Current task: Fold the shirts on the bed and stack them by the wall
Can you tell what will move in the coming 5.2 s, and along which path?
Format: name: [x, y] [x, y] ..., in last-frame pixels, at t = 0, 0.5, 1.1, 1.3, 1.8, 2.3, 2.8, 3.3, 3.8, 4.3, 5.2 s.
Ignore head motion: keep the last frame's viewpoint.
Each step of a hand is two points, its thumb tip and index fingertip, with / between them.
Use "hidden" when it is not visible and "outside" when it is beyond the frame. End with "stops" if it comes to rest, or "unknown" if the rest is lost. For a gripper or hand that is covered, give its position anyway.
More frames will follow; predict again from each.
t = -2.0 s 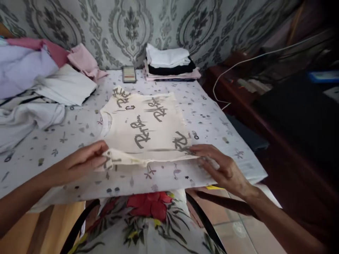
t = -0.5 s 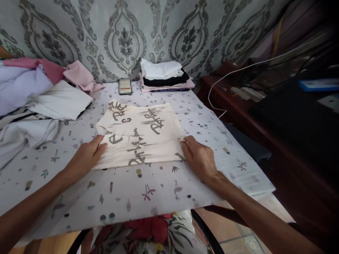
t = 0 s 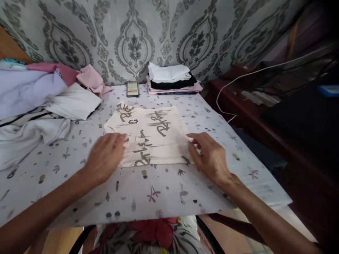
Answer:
cream shirt with gray lettering: [146, 136] [147, 135] [146, 137] [149, 138] [141, 136] [141, 137] [142, 135] [144, 135] [144, 140] [145, 141] [148, 143]
left hand: [123, 147]/[126, 137] [123, 153]/[124, 138] [122, 156]/[124, 138] [130, 153]/[133, 138] [185, 144]/[185, 143] [183, 145]/[185, 144] [183, 144]/[186, 144] [145, 159]/[148, 142] [128, 108]/[122, 105] [120, 115]/[117, 116] [118, 142]/[122, 145]
right hand: [189, 143]/[182, 136] [140, 162]/[133, 145] [182, 153]/[178, 136] [203, 142]/[197, 140] [197, 149]/[197, 150] [192, 149]/[192, 149] [193, 146]/[194, 150] [168, 153]/[163, 138] [170, 109]/[167, 105] [178, 115]/[173, 115] [180, 132]/[174, 133]

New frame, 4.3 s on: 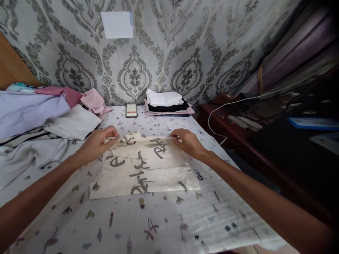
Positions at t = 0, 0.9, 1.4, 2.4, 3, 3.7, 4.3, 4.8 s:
left hand: [119, 139]/[116, 139] [115, 167]/[118, 169] [105, 145]/[105, 144] [108, 146]/[116, 144] [110, 146]/[118, 144] unknown
right hand: [174, 138]/[169, 138] [176, 155]/[171, 156] [120, 172]/[118, 170] [176, 155]/[175, 150] [177, 139]/[178, 139] [174, 140]/[175, 139] [173, 138]/[173, 140] [174, 147]/[170, 146]

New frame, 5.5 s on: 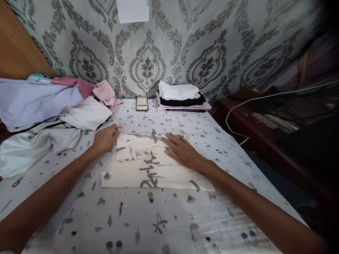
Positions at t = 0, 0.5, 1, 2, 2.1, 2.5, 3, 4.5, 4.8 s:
left hand: [117, 131]/[118, 130] [147, 149]/[144, 135] [140, 138]/[139, 130] [119, 163]/[112, 162] [119, 163]/[113, 159] [121, 172]/[129, 152] [120, 170]/[117, 168] [145, 157]/[144, 153] [148, 153]/[149, 152]
right hand: [166, 150]/[161, 139] [156, 151]/[154, 135] [185, 141]/[182, 132] [150, 166]/[152, 171] [149, 170]/[150, 176] [147, 191]/[146, 198] [153, 182]/[149, 178] [196, 171]/[196, 173] [199, 169]/[196, 166]

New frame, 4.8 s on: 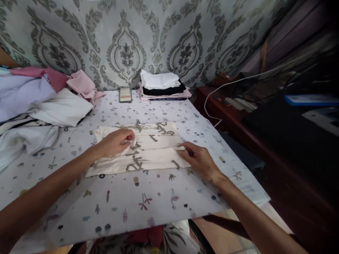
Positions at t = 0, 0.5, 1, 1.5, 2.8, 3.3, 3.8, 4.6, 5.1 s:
cream shirt with gray lettering: [140, 147] [140, 146] [138, 147] [135, 148] [134, 147] [150, 145] [152, 142] [152, 142] [153, 145]
left hand: [131, 142]/[133, 141] [138, 157]/[141, 141] [135, 156]/[135, 136] [116, 136]/[114, 126] [112, 134]/[111, 131] [151, 122]/[145, 118] [149, 159]/[147, 139] [138, 155]/[150, 144] [152, 150]/[151, 146]
right hand: [178, 150]/[177, 149] [159, 159]/[155, 143] [158, 143]/[159, 126] [122, 150]/[125, 133] [154, 125]/[150, 123] [163, 120]/[147, 126] [151, 135]/[151, 127] [152, 135]/[150, 124] [155, 140]/[154, 131]

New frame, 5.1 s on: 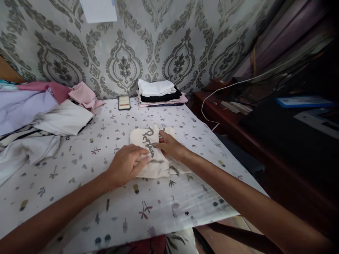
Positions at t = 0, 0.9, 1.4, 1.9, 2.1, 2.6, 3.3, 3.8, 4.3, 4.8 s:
cream shirt with gray lettering: [151, 151] [151, 152] [153, 150] [151, 153] [152, 153] [152, 152] [153, 153] [152, 151] [158, 148] [162, 153]
left hand: [150, 157]/[149, 153] [152, 174]/[147, 150] [129, 133]/[127, 130] [137, 130]/[139, 130] [144, 129]/[145, 128] [153, 131]/[154, 129] [152, 133]/[154, 130] [152, 131]/[152, 131] [161, 125]/[162, 122] [168, 128]/[167, 128]
right hand: [153, 146]/[152, 138] [145, 143]/[143, 135] [129, 173]/[131, 164] [160, 164]/[158, 158] [161, 165]/[161, 159] [159, 166]/[161, 160] [160, 166]/[159, 158] [162, 166]/[155, 155] [179, 162]/[174, 151] [189, 166]/[183, 153]

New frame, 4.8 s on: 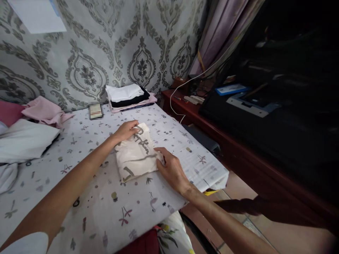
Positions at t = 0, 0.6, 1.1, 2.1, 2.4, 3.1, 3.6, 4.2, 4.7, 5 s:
cream shirt with gray lettering: [137, 153] [137, 153] [136, 154] [138, 154] [138, 154] [125, 146] [124, 148] [124, 151] stops
left hand: [139, 129]/[139, 128] [143, 169]/[139, 148] [119, 142]/[116, 132] [120, 152]/[118, 155] [123, 162]/[126, 157] [108, 149]/[111, 147] [107, 154]/[109, 143] [102, 150]/[103, 145] [104, 141]/[100, 137] [102, 142]/[98, 140]
right hand: [159, 159]/[154, 149] [132, 139]/[131, 131] [131, 142]/[131, 133] [134, 137]/[134, 132] [136, 136]/[137, 131] [133, 133]/[135, 134] [137, 138]/[133, 136] [135, 137]/[136, 135] [131, 133]/[130, 129] [132, 132]/[132, 129]

